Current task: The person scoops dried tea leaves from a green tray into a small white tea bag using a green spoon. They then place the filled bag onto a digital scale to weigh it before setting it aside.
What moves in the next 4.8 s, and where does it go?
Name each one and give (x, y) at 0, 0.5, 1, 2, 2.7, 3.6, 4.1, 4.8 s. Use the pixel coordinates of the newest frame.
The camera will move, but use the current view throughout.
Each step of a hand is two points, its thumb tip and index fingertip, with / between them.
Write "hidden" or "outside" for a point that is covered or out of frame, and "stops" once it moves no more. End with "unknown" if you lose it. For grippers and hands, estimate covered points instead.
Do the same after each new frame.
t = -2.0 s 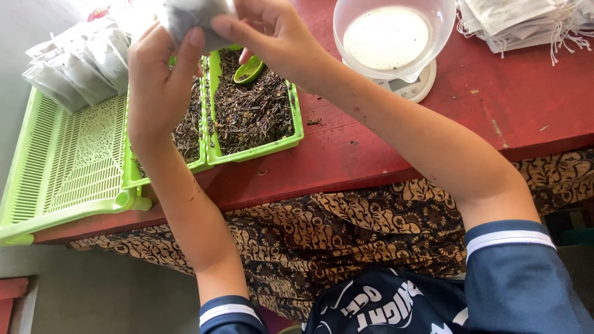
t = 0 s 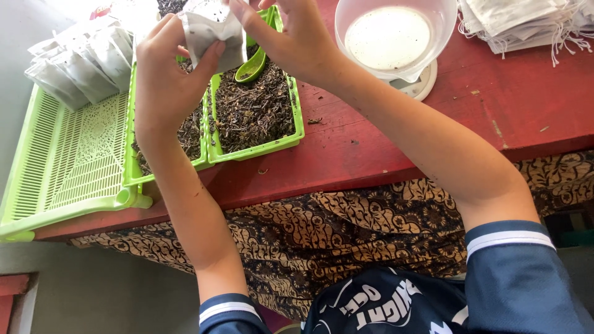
filled white tea bag: (213, 39) (204, 12) outside outside outside outside outside outside
left hand: (221, 43)/(206, 49) (215, 28)/(202, 49) outside outside outside outside (399, 3)/(385, 1) outside/(367, 4)
right hand: (238, 3)/(239, 3) (224, 38)/(221, 3) outside (442, 95)/(431, 87) (436, 106)/(417, 88) outside outside outside

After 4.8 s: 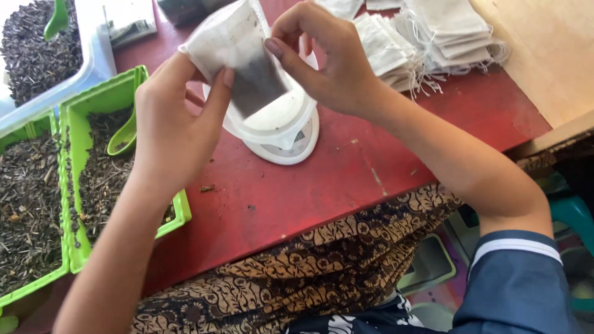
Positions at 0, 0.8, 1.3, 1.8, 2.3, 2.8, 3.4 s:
filled white tea bag: (239, 58) (236, 39) (234, 45) stops
left hand: (225, 71)/(214, 84) (223, 40)/(205, 36) (217, 30)/(187, 12) (213, 30)/(182, 6) (201, 52)/(186, 32) (223, 128)/(185, 77) (158, 106)/(136, 75)
right hand: (270, 37)/(279, 43) (257, 25)/(267, 28) (261, 6)/(274, 19) outside/(293, 11) (261, 14)/(270, 24) (258, 15)/(255, 19) outside/(267, 28)

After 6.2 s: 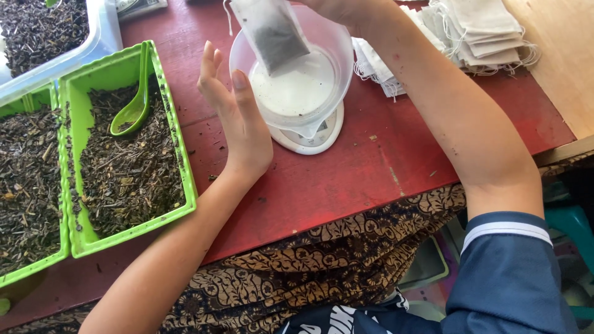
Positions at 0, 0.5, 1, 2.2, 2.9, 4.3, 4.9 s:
filled white tea bag: hidden hidden (213, 54) (247, 59) (230, 100) (209, 144) (219, 132)
left hand: (236, 77)/(211, 48) (270, 76)/(193, 34) (226, 94)/(223, 90) (240, 108)/(266, 131) (240, 136)/(260, 130) (231, 174)/(221, 135) (249, 165)/(270, 175)

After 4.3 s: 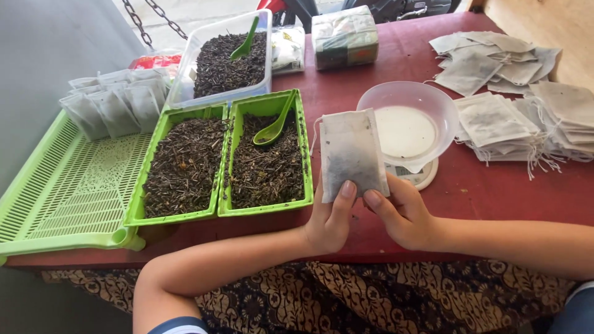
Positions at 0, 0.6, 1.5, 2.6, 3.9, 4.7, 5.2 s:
filled white tea bag: (353, 154) (355, 151) (352, 149) (352, 149) (331, 96) (126, 100) (136, 111)
left hand: (353, 182)/(352, 154) (358, 184)/(370, 197) (366, 186)/(379, 187) (359, 180)/(376, 202) (307, 144)/(310, 138) (119, 99)/(125, 91) (131, 127)/(133, 130)
right hand: (369, 189)/(371, 208) (372, 185)/(370, 204) (378, 184)/(370, 205) (375, 185)/(370, 208) (360, 140)/(368, 142) unknown

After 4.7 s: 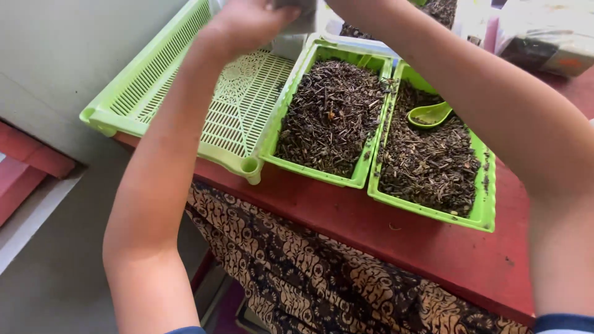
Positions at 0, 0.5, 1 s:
filled white tea bag: (297, 17) (280, 31) (287, 26)
left hand: (297, 12)/(296, 4) (270, 47)/(269, 51) (289, 49)/(265, 45)

